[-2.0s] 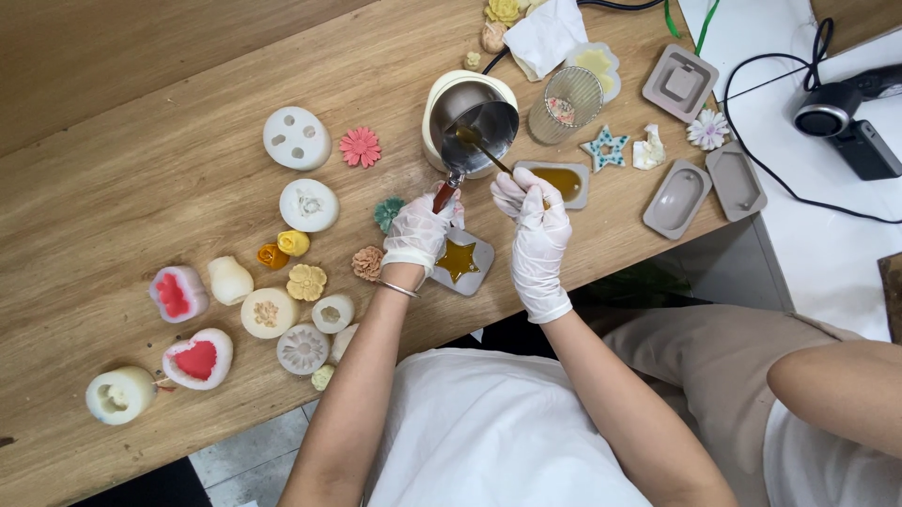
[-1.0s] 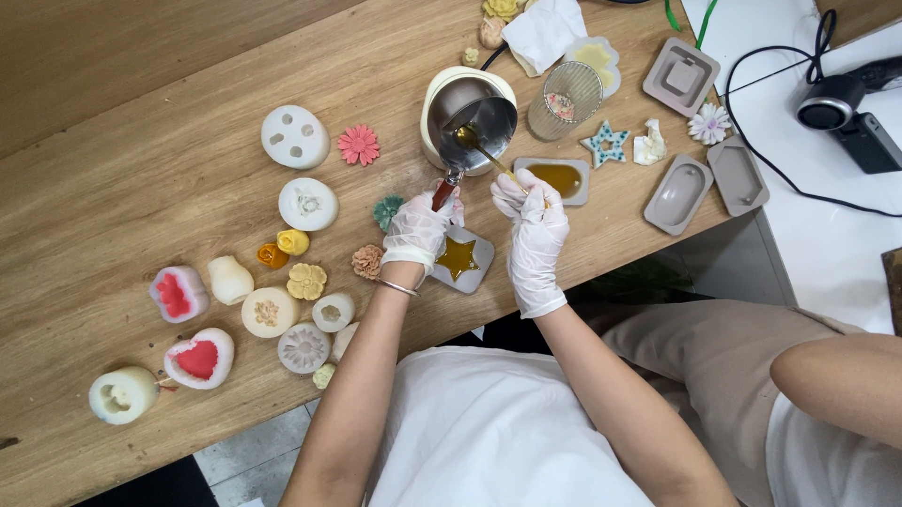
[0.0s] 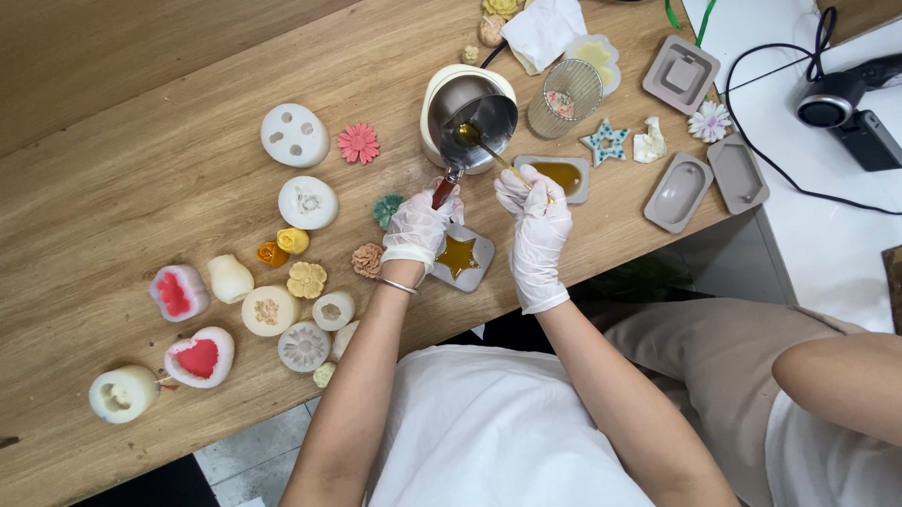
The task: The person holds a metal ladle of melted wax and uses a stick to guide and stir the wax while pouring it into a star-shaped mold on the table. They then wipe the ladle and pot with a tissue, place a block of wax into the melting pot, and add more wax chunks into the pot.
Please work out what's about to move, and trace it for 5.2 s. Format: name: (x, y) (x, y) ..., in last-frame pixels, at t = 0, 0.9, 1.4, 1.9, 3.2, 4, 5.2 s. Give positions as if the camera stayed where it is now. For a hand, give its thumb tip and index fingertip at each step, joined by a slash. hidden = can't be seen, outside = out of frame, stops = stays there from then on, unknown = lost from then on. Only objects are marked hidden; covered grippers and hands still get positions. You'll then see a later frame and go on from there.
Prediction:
thin gold stirring spoon: (498, 158) (494, 168) (520, 235) (498, 258) (499, 248) (494, 240) (539, 252)
right hand: (541, 183)/(526, 170) (545, 186)/(523, 176) (576, 247)/(552, 242) (547, 261)/(528, 259) (529, 247)/(514, 246) (526, 244)/(513, 240) (612, 278)/(582, 267)

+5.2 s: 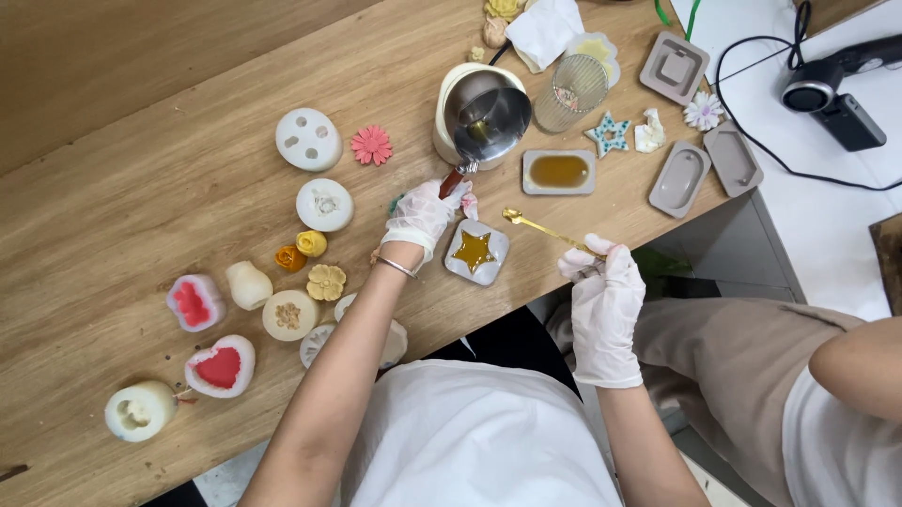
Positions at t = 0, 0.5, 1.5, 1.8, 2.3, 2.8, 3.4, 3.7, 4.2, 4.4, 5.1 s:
steel ladle pot with wooden handle: (486, 118) (473, 117) (467, 110) (471, 110) (472, 115) (473, 116) (471, 115) (471, 115) (471, 115) (474, 115) (488, 100)
thin gold stirring spoon: (550, 232) (525, 135) (507, 133) (507, 133) (511, 127) (506, 136) (509, 131) (510, 129) (503, 141) (508, 144) (524, 243)
left hand: (466, 185)/(456, 193) (457, 185)/(455, 186) (464, 178)/(455, 188) (464, 171)/(458, 188) (463, 175)/(456, 191) (462, 179)/(454, 191) (463, 184)/(451, 189) (462, 183)/(451, 188) (463, 184)/(452, 190) (461, 177)/(457, 193) (469, 172)/(470, 179)
right hand: (623, 251)/(592, 244) (580, 148)/(555, 145) (553, 146)/(532, 143) (556, 145)/(536, 142) (565, 137)/(543, 135) (558, 142)/(536, 141) (561, 139)/(541, 140) (560, 136)/(542, 137) (560, 141)/(538, 142) (566, 142)/(544, 144) (575, 227)/(556, 234)

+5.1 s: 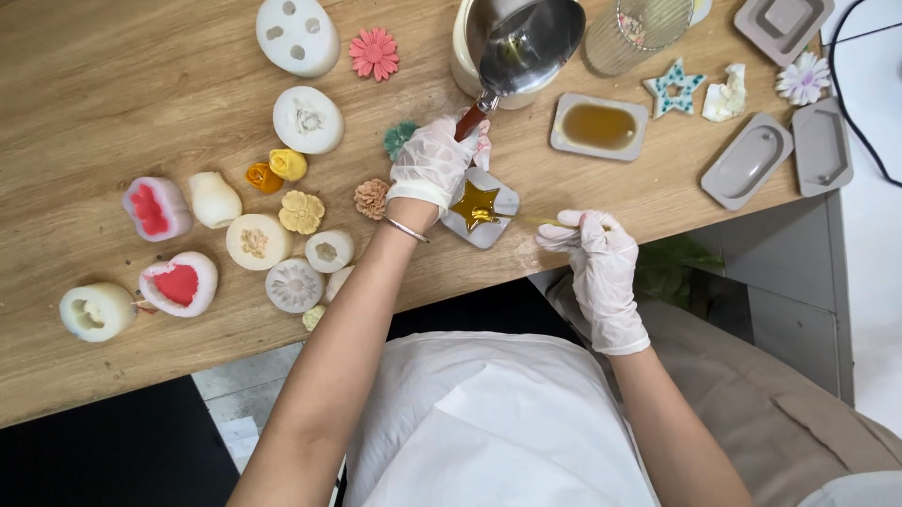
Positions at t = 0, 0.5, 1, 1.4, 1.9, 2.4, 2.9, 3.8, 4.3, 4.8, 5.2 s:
steel ladle pot with wooden handle: (524, 35) (524, 37) (520, 34) (520, 36) (518, 36) (519, 34) (521, 35) (507, 40) stops
thin gold stirring spoon: (530, 221) (524, 209) (518, 198) (526, 191) (535, 192) (545, 196) (541, 202) (530, 84) (541, 84) (532, 90) (531, 97)
left hand: (483, 125)/(484, 134) (485, 127)/(478, 126) (482, 120)/(470, 125) (478, 123)/(485, 129) (479, 122)/(486, 126) (480, 131)/(478, 126) (478, 124)/(478, 134) (478, 126)/(471, 141) stops
right hand: (592, 216)/(569, 219) (571, 190)/(555, 196) (559, 172)/(547, 181) (564, 166)/(551, 177) (580, 167)/(566, 179) (593, 171)/(576, 185) (574, 189)/(561, 195) (588, 115)/(563, 103) (596, 115)/(572, 105) (591, 119)/(568, 106) (601, 123)/(572, 114)

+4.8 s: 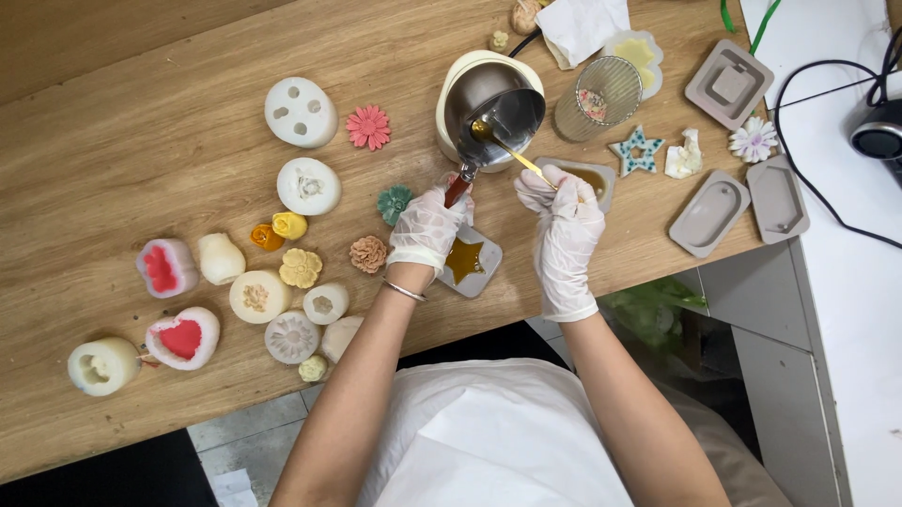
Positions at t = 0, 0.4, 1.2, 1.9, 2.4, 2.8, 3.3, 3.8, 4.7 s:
steel ladle pot with wooden handle: (493, 114) (492, 115) (496, 117) (495, 115) (493, 115) (494, 116) (495, 112) (495, 114) (461, 140)
thin gold stirring spoon: (517, 156) (517, 163) (527, 281) (528, 281) (520, 271) (520, 267) (521, 266) (527, 270) (559, 256)
left hand: (470, 188)/(461, 198) (470, 189)/(461, 201) (469, 191)/(459, 196) (464, 189)/(460, 194) (466, 188)/(461, 194) (467, 185)/(462, 198) (469, 182)/(470, 199) (474, 191)/(471, 197) (437, 227)/(433, 227)
right hand: (571, 181)/(550, 169) (580, 184)/(554, 176) (574, 283)/(553, 284) (562, 289)/(550, 284) (546, 279)/(538, 272) (546, 277)/(537, 270) (546, 279)/(538, 272) (555, 285)/(543, 275) (606, 276)/(583, 270)

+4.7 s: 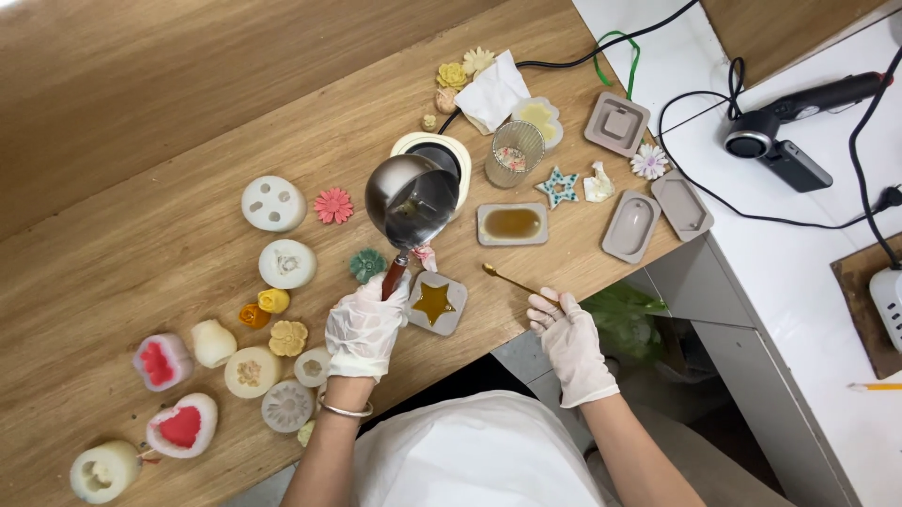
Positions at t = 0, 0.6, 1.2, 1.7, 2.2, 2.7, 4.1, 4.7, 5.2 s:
steel ladle pot with wooden handle: (411, 201) (440, 155) (476, 117) (483, 97) (489, 98) (492, 98) (472, 139) (433, 165) (416, 176)
thin gold stirring spoon: (523, 286) (517, 280) (605, 115) (593, 96) (578, 91) (580, 93) (584, 245) (589, 236) (589, 236)
small crumpled stained tissue: (598, 184) (598, 184) (598, 184) (598, 184) (598, 184) (598, 184) (598, 184) (598, 184) (577, 194)
left hand: (407, 279)/(403, 280) (424, 241)/(416, 247) (460, 203)/(443, 210) (463, 186)/(448, 190) (466, 186)/(449, 190) (466, 183)/(450, 189) (478, 219)/(471, 230) (461, 233)/(459, 243) (435, 237)/(419, 262)
right hand: (568, 293)/(547, 293) (556, 298)/(537, 294) (641, 142)/(619, 141) (621, 108)/(605, 110) (595, 103)/(582, 104) (592, 105)/(581, 106) (604, 272)/(584, 265) (602, 258)/(605, 249) (580, 174)/(580, 151)

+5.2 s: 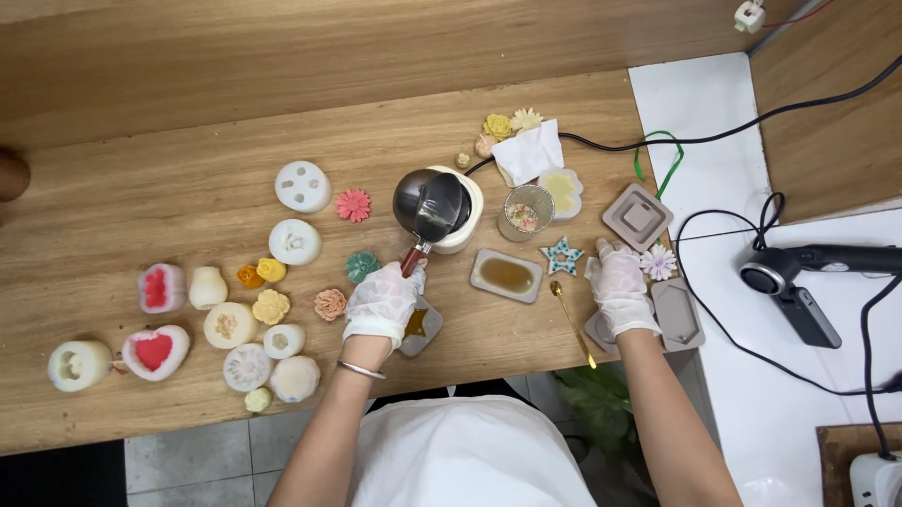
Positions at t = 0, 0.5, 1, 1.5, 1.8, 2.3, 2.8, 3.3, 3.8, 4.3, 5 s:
steel ladle pot with wooden handle: (428, 206) (437, 204) (439, 201) (437, 199) (439, 197) (443, 194) (443, 193) (438, 192) (440, 196) (436, 196) (423, 188)
small crumpled stained tissue: (567, 271) (541, 275) (528, 276) (502, 237) (501, 231) (497, 225) (499, 211) (455, 196) (454, 209) (450, 221) (526, 306)
left hand: (423, 264)/(404, 282) (420, 266)/(410, 272) (414, 265)/(408, 267) (418, 272)/(408, 270) (417, 268)/(407, 263) (411, 260)/(407, 248) (412, 260)/(414, 239) (409, 266)/(407, 248) (416, 253)/(406, 252) (419, 251)/(398, 260) (397, 253)/(380, 280)
right hand: (594, 261)/(601, 240) (550, 267)/(555, 257) (565, 273)/(539, 254) (502, 232)/(506, 224) (505, 225)/(510, 211) (498, 232)/(508, 215) (497, 221)/(505, 200) (456, 215)/(454, 209) (450, 216)/(447, 207) (457, 226)/(459, 222) (543, 306)/(536, 301)

